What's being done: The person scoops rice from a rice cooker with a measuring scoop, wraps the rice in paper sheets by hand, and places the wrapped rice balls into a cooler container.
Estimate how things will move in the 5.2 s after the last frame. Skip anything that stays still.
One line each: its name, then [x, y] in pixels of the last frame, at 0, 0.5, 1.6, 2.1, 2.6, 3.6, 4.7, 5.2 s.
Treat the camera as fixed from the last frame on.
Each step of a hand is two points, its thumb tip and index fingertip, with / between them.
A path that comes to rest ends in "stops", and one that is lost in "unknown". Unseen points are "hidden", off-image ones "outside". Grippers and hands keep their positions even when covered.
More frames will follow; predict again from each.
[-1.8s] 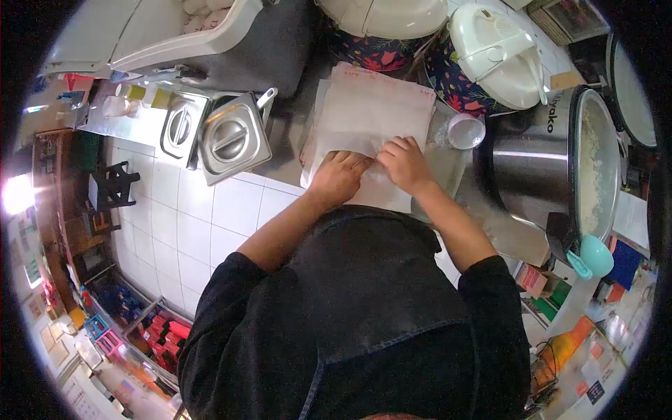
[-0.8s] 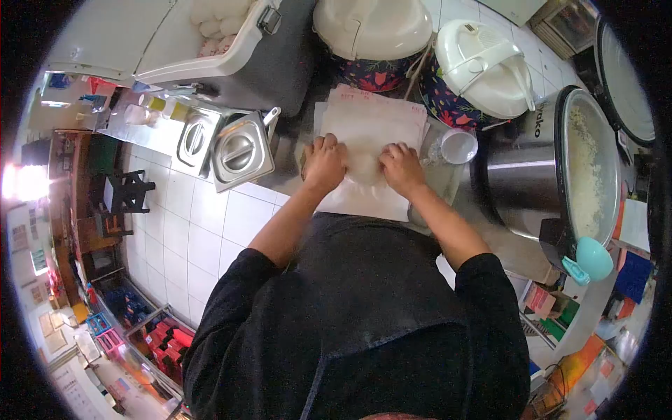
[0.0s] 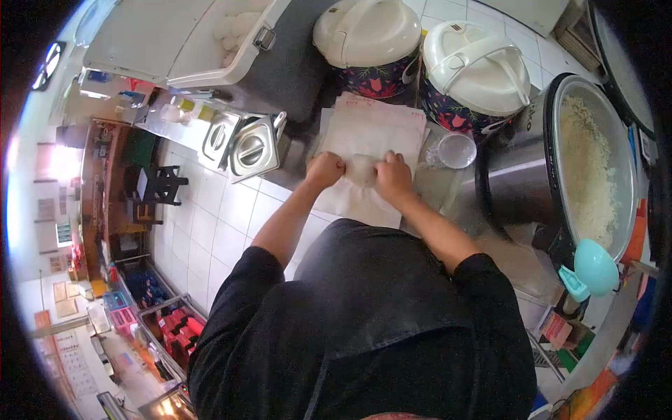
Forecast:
paper-wrapped rice ball: [361, 170] [393, 211] [192, 135] outside outside hidden hidden hidden
teal measuring scoop: [593, 269] [593, 269] [593, 269] [593, 269] [593, 270] [591, 272] [592, 202] [578, 204]
left hand: [343, 171]/[342, 166] [372, 222]/[378, 199] [183, 131]/[170, 122] [195, 57]/[188, 42] [197, 58]/[189, 42] [176, 51]/[178, 48] [583, 230]/[590, 137] [582, 232]/[593, 141]
right hand: [379, 174]/[380, 164] [398, 197]/[401, 189] [205, 153]/[210, 110] outside outside [558, 270]/[573, 303] [600, 221]/[600, 210] [585, 223]/[582, 209]

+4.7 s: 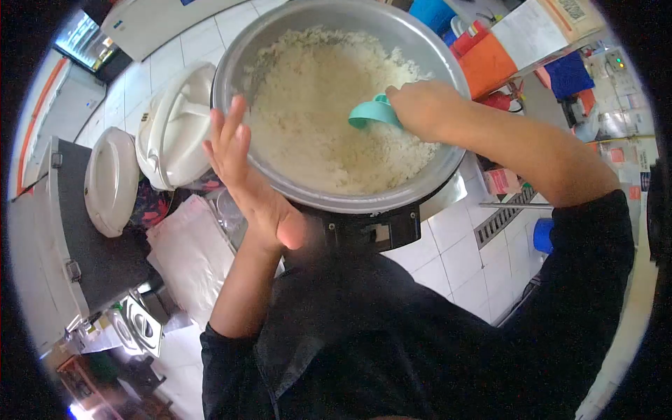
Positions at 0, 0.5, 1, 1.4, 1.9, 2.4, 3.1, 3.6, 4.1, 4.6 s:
white paper wrapper with rice portion: [194, 257] [194, 257] [194, 257] [194, 257] [194, 257] [194, 257] [194, 257] [202, 267] stops
teal measuring scoop: [375, 113] [331, 158] [378, 64] [295, 191] [186, 273] [192, 281] [236, 245] stops
left hand: [299, 241]/[229, 119] [296, 247]/[224, 127] [255, 254]/[214, 144] [182, 278]/[165, 266] [196, 303]/[172, 272] [196, 301]/[172, 268] [221, 318]/[212, 300] [221, 315]/[220, 313] [213, 307]/[210, 305] [183, 308]/[185, 307]
right hand: [409, 114]/[402, 101] [374, 153]/[361, 141] [426, 89]/[412, 76] [316, 233]/[294, 191] [206, 279]/[186, 271] [201, 291]/[186, 278] [233, 253]/[237, 238] [235, 305]/[227, 289] [228, 307]/[223, 293] [227, 281]/[226, 275]

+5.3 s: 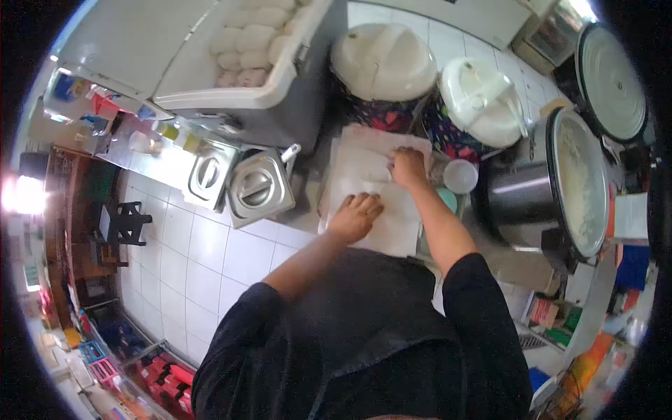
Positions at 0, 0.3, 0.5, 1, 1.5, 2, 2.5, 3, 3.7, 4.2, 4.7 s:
white paper wrapper with rice portion: [371, 189] [366, 187] [366, 191] [378, 198] [377, 197] [377, 198] [380, 202] [436, 294] [263, 168] outside outside
left hand: [369, 220]/[381, 208] [368, 218]/[382, 202] [372, 215]/[385, 201] [357, 207]/[357, 204] [361, 192]/[358, 186] [359, 209]/[357, 204] [375, 215]/[374, 190] [439, 299]/[459, 293] [227, 176]/[221, 141] [189, 72]/[176, 59] [192, 73]/[179, 58]
right hand: [391, 165]/[391, 157] [391, 183]/[393, 183] [390, 200]/[393, 199] [398, 201]/[400, 193] [394, 209]/[394, 204] [396, 201]/[397, 199] [400, 198]/[399, 191] [447, 269]/[419, 259] [252, 159]/[267, 122] outside outside

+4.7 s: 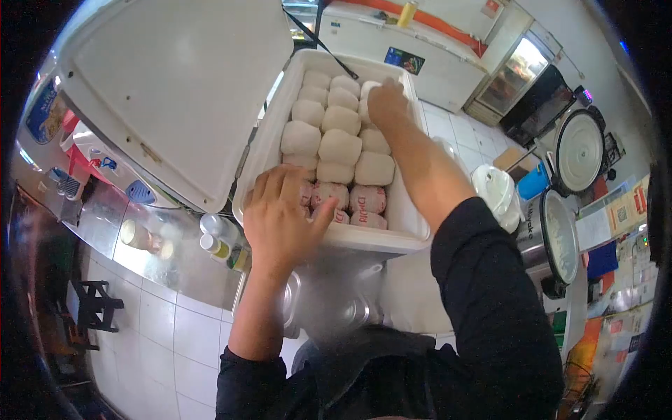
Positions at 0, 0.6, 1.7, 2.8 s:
left hand: [327, 202]/[303, 170] [329, 195]/[304, 172] [327, 194]/[309, 179] [313, 187]/[296, 177]
right hand: [373, 99]/[373, 94] [319, 213]/[323, 215] [431, 170]/[442, 162] [511, 195]/[513, 184]

